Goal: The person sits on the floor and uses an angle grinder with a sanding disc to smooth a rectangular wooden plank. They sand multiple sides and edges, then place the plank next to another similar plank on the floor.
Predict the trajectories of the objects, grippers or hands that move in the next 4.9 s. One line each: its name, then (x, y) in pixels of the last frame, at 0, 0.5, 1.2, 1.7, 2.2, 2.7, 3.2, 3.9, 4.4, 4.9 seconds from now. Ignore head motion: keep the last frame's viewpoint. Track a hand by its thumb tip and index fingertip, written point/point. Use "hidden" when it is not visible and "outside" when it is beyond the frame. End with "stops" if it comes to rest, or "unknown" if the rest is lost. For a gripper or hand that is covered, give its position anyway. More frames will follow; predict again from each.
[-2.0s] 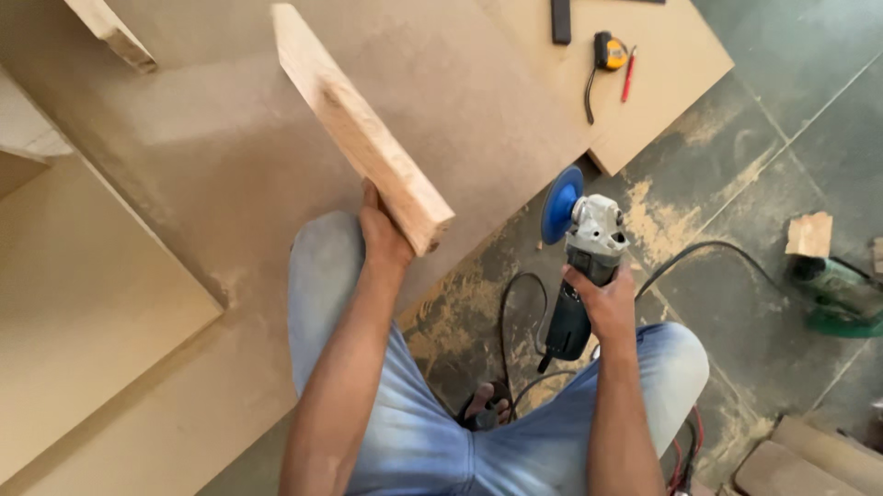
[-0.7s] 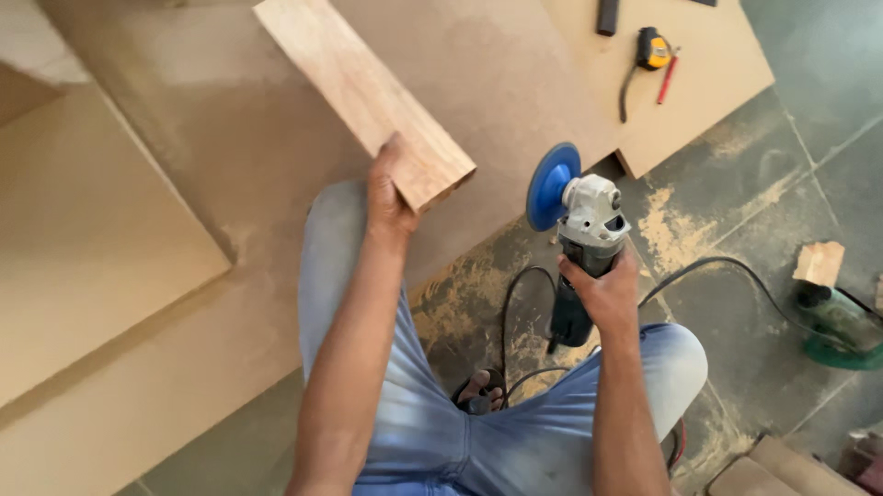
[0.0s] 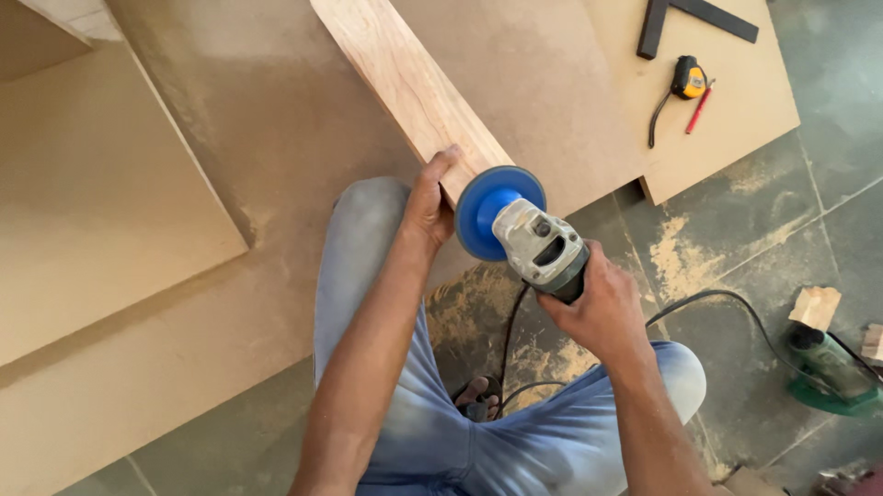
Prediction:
light wooden plank: (411, 90) (413, 99) (418, 98) (416, 98) (423, 102) (424, 103) (417, 100) (430, 106) stops
angle grinder with blue sanding disc: (548, 258) (580, 239) (582, 240) (569, 245) (612, 232) (614, 224) (555, 249) (626, 224) (621, 226) (615, 228)
right hand: (541, 295)/(575, 247) (566, 277)/(599, 227) (570, 279)/(605, 228) (565, 286)/(599, 240) (594, 267)/(629, 226) (599, 262)/(637, 226) (557, 293)/(594, 245) (606, 263)/(645, 223) (606, 265)/(642, 222) (596, 264)/(636, 227)

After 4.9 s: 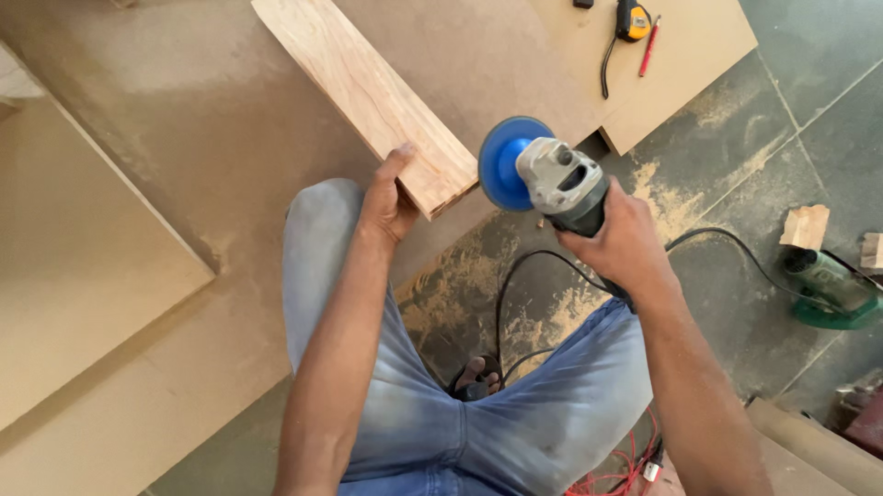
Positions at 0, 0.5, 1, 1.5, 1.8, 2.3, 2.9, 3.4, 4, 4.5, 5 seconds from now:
light wooden plank: (366, 96) (363, 97) (367, 103) (362, 104) (361, 103) (364, 104) (376, 90) (387, 73) (397, 96) (410, 97) (419, 87)
angle grinder with blue sanding disc: (567, 190) (513, 225) (561, 195) (557, 199) (556, 199) (543, 208) (623, 217) (636, 215) (643, 211) (647, 214) (644, 221)
left hand: (409, 147)/(419, 143) (407, 146)/(421, 143) (409, 149)/(417, 147) (406, 152)/(417, 147) (404, 152)/(416, 145) (405, 152)/(414, 149) (438, 168)/(384, 149) (446, 175)/(381, 134) (445, 169)/(378, 158) (433, 162)/(385, 138) (440, 158)/(398, 124)
right hand: (554, 230)/(588, 186) (523, 270)/(555, 219) (551, 235)/(581, 191) (550, 237)/(578, 188) (551, 239)/(577, 196) (543, 251)/(567, 206) (630, 221)/(605, 209) (659, 215)/(624, 200) (662, 211)/(629, 198) (662, 215)/(632, 203) (652, 222)/(625, 210)

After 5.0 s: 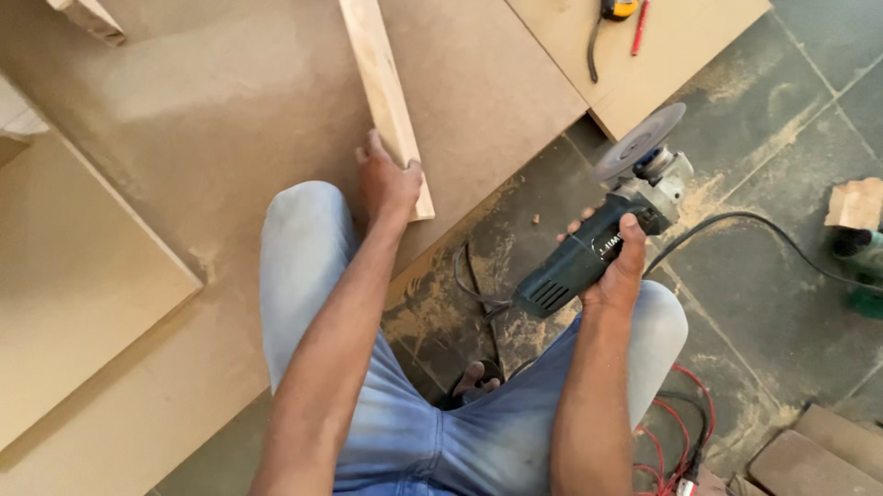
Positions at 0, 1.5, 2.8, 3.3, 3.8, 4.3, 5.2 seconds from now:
light wooden plank: (384, 94) (453, 124) (457, 169) (469, 164) (444, 209) (427, 228) (440, 218)
angle grinder with blue sanding disc: (625, 218) (612, 202) (652, 190) (507, 246) (522, 261) (489, 283) (402, 325)
left hand: (412, 163)/(369, 132) (423, 209)/(413, 172) (361, 235)/(355, 202) (380, 241)/(359, 211) (354, 292)/(342, 260) (358, 302)/(340, 276) (343, 300)/(337, 274)
right hand: (630, 218)/(607, 206) (627, 208)/(592, 192) (613, 208)/(631, 193) (484, 272)/(515, 237) (494, 285)/(521, 253) (469, 304)/(494, 273) (412, 350)/(422, 308)

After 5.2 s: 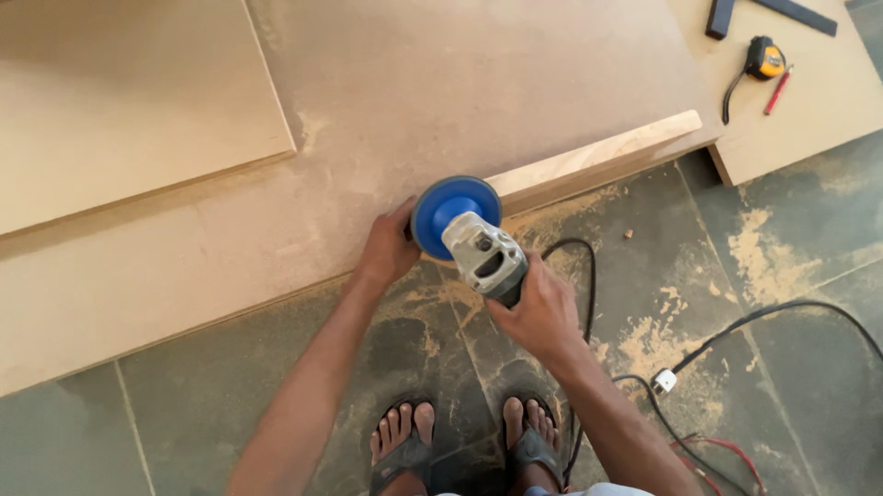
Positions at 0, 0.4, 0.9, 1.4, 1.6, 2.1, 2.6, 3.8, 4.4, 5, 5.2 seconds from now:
light wooden plank: (555, 172) (550, 168) (527, 171) (545, 165) (546, 162) (525, 169) (543, 163) (521, 176) (500, 184) (494, 178) (498, 170)
angle grinder with blue sanding disc: (488, 262) (525, 249) (595, 224) (492, 253) (498, 251) (586, 214) (491, 253) (488, 270) (570, 219) (568, 238) (547, 245)
left hand: (421, 233)/(430, 201) (425, 232)/(422, 208) (421, 232)/(409, 199) (423, 236)/(422, 211) (424, 237)/(424, 212) (429, 231)/(406, 197) (420, 238)/(420, 215) (405, 249)/(402, 214) (399, 251)/(397, 234) (400, 242)/(399, 181) (391, 237)/(395, 204)
right hand: (489, 293)/(517, 247) (522, 285)/(549, 246) (571, 252)/(606, 224) (493, 287)/(521, 244) (500, 287)/(527, 243) (562, 244)/(596, 214) (494, 289)/(519, 243) (487, 304)/(510, 259) (555, 254)/(585, 217) (548, 265)/(581, 229) (534, 275)/(563, 240)

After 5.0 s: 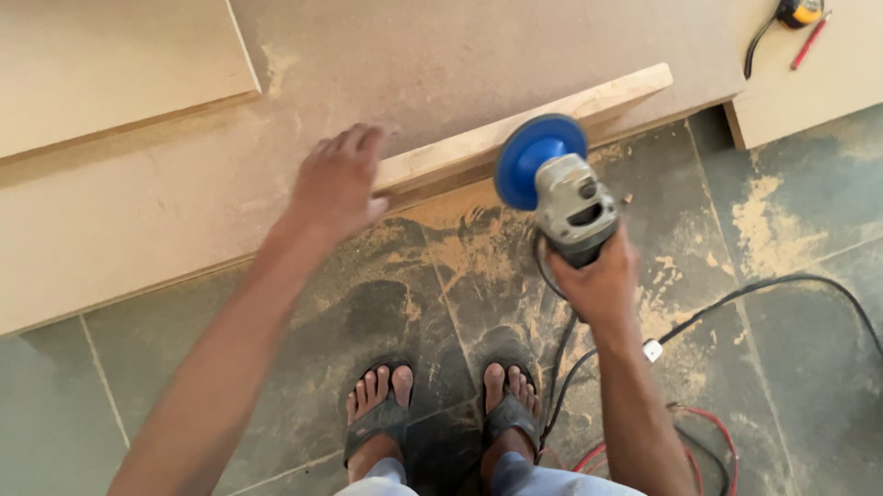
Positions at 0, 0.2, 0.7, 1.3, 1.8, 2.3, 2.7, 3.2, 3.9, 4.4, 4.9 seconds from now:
light wooden plank: (499, 138) (506, 129) (512, 130) (501, 145) (449, 157) (448, 157) (443, 156) (451, 160) (442, 155) stops
angle grinder with blue sanding disc: (575, 215) (551, 221) (517, 216) (641, 182) (520, 225) (556, 207) (632, 183) (534, 222) (660, 182) (565, 210) (668, 177)
left hand: (388, 203)/(390, 132) (379, 195)/(387, 158) (390, 195)/(382, 158) (385, 199)/(369, 159) (355, 186)/(365, 164) (383, 195)/(363, 163) (382, 195)/(360, 160) (399, 176)/(406, 154) (417, 189)/(385, 163) (416, 188)/(392, 157) (413, 189)/(383, 163)
right hand: (550, 244)/(591, 207) (533, 253)/(570, 217) (511, 257)/(545, 217) (606, 216)/(648, 188) (509, 264)/(542, 231) (542, 248)/(577, 210) (600, 219)/(644, 190) (524, 256)/(557, 219) (629, 212)/(672, 181) (554, 247)/(587, 213) (636, 207)/(674, 181)

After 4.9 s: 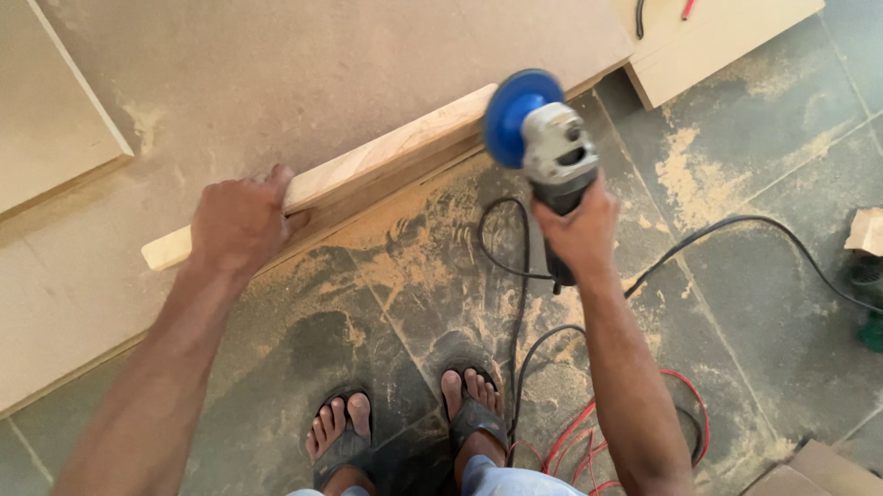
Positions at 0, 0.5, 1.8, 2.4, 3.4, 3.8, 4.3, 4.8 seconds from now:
light wooden plank: (327, 182) (326, 179) (327, 187) (267, 136) (336, 152) (381, 131) (414, 120) (419, 122)
angle grinder with blue sanding disc: (559, 161) (477, 203) (578, 157) (596, 196) (614, 214) (588, 212) (524, 217) (398, 240)
left hand: (311, 223)/(274, 203) (310, 214)/(274, 192) (299, 224)/(274, 204) (297, 174)/(281, 197) (372, 170)/(338, 141) (342, 159)/(331, 109) (288, 222)/(262, 187) (304, 226)/(291, 196)
right hand: (535, 196)/(566, 163) (475, 241)/(501, 195) (548, 193)/(580, 163) (558, 215)/(588, 193) (579, 225)/(607, 204) (547, 234)/(575, 209) (491, 249)/(522, 211) (394, 277)/(418, 229)

